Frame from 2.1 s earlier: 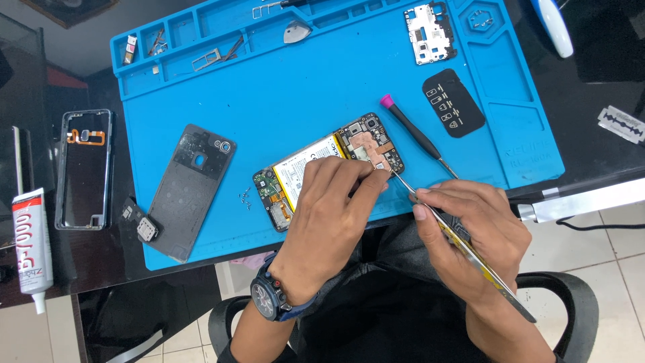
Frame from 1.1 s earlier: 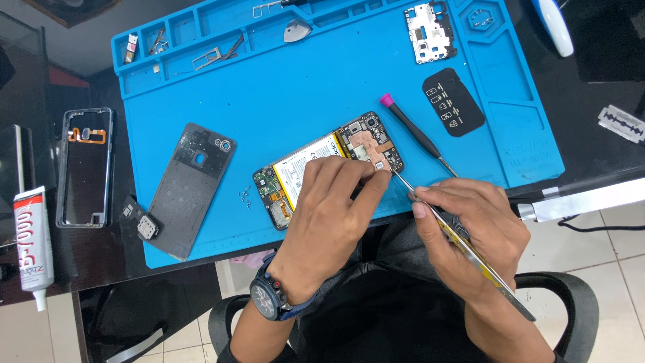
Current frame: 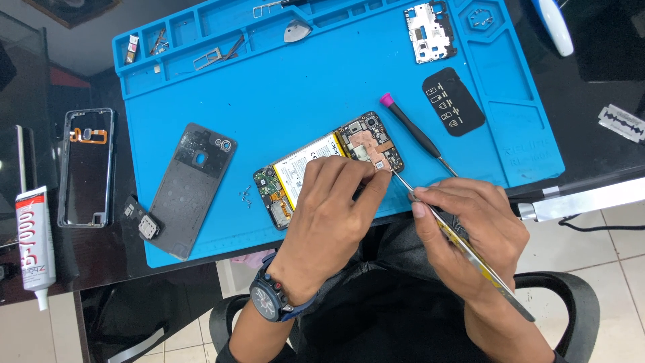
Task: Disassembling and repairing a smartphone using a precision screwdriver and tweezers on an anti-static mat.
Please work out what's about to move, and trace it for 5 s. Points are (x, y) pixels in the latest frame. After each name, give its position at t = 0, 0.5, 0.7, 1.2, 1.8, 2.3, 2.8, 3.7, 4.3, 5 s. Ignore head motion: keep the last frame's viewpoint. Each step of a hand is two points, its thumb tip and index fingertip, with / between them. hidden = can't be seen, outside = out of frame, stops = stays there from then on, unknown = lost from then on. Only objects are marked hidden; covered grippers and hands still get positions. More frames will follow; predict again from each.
metal tweezers with yellow markings: (464, 246) (463, 247) (462, 247) (465, 246) (460, 248) (456, 252) (451, 255) (448, 255) stops
left hand: (373, 180)/(385, 172) (373, 178)/(385, 173) (371, 179)/(386, 175) (378, 181)/(385, 172) (359, 191)/(371, 175) (360, 189)/(370, 177) (357, 195)/(367, 180) stops
right hand: (416, 198)/(419, 195) (417, 198)/(418, 196) (416, 197)/(417, 195) (419, 200)/(417, 196) (413, 203)/(411, 197) (411, 205)/(409, 201) (407, 210)/(406, 208) stops

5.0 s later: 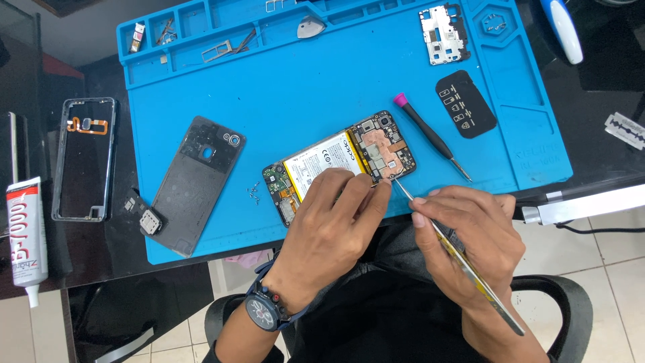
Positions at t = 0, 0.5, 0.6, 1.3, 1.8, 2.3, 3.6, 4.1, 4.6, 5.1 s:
metal tweezers with yellow markings: (459, 256) (451, 259) (451, 259) (452, 258) (454, 260) (458, 259) (482, 239) (510, 191) (498, 209) (433, 273)
left hand: (374, 189)/(385, 181) (367, 193)/(376, 182) (369, 195)/(378, 182) (371, 195)/(376, 183) (372, 193)/(377, 184) (371, 193)/(375, 184) (368, 193)/(377, 182) (359, 190)/(377, 181) (368, 193)/(370, 185) (345, 201)/(350, 191)
right hand: (418, 209)/(418, 209) (410, 213)/(411, 212) (411, 211)/(411, 213) (413, 211)/(411, 210) (408, 211)/(409, 210) (409, 208)/(408, 209) (412, 195)/(415, 197) (420, 172)/(417, 178) (415, 185)/(414, 187) (391, 212)/(394, 209)

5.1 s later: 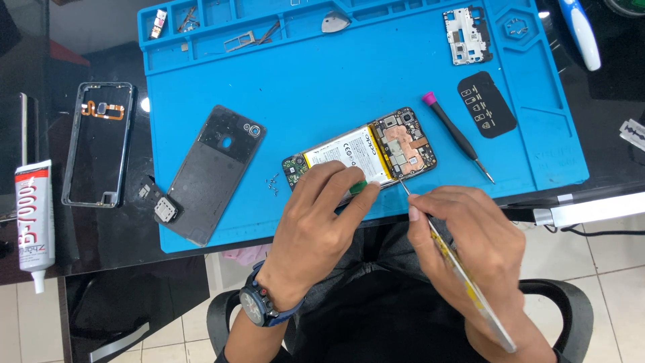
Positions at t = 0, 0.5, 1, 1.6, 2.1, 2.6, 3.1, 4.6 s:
metal tweezers with yellow markings: (457, 266) (460, 264) (457, 263) (461, 263) (497, 248) (508, 225) (523, 193) (516, 217)
left hand: (365, 195)/(373, 184) (362, 190)/(373, 184) (362, 192)/(371, 188) (370, 196)/(372, 184) (375, 185)/(370, 185) (369, 186)/(373, 184) (368, 192)/(371, 183) (385, 202)/(397, 193)
right hand: (415, 206)/(418, 203) (418, 206)/(422, 210) (415, 208)/(418, 210) (420, 208)/(421, 208) (433, 214)/(443, 200) (434, 211)/(439, 194) (448, 203)/(438, 185) (550, 232)/(526, 218)

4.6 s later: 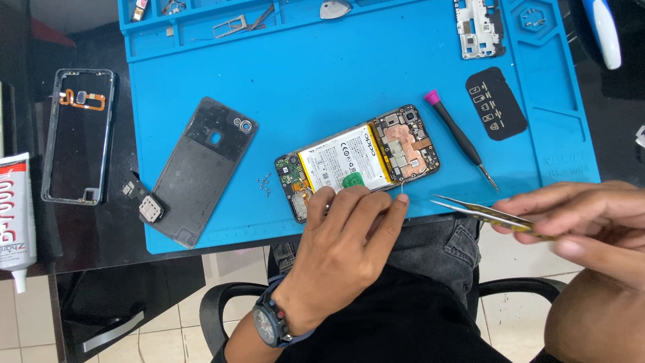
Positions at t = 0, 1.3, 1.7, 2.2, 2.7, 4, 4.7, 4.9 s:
metal tweezers with yellow markings: (524, 225) (504, 170) (504, 169) (503, 167) (494, 164) (489, 166) (482, 171) (485, 171)
left hand: (386, 207)/(400, 199) (373, 173)/(381, 178) (370, 172)/(379, 177) (369, 174)/(378, 179) (372, 174)/(379, 179) (378, 180)/(378, 182) (388, 191)/(384, 192) (398, 203)/(391, 203)
right hand: (560, 242)/(535, 226) (489, 199)/(484, 172) (489, 190)/(482, 171) (486, 189)/(480, 169) (480, 185)/(470, 171) (468, 186)/(461, 173) (462, 186)/(463, 167) (468, 191)/(471, 168)

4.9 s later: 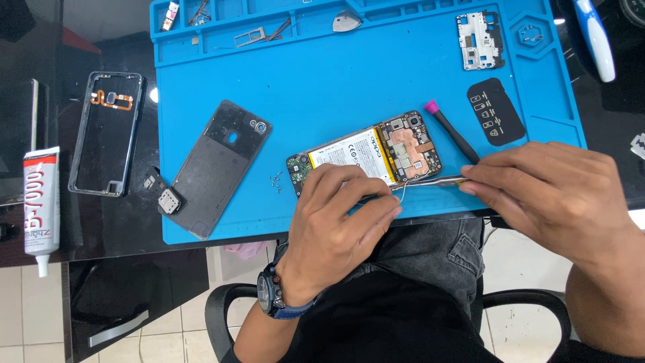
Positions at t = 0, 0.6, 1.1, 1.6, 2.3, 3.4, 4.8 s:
metal tweezers with yellow markings: (482, 176) (490, 174) (491, 180) (502, 193) (507, 201) (491, 194) (493, 178)
black screwdriver with pink cap: (464, 146) (481, 130) stops
left hand: (399, 202)/(392, 202) (397, 197)/(397, 208) (398, 195)/(403, 202) (430, 224)/(407, 199) (432, 234)/(407, 199) (428, 238)/(407, 197) (377, 200)/(368, 199)
right hand: (466, 195)/(469, 173) (466, 192)/(471, 179) (481, 196)/(466, 181) (490, 213)/(473, 192) (476, 219)/(483, 197) (460, 198)/(473, 191) (465, 188)/(478, 178)

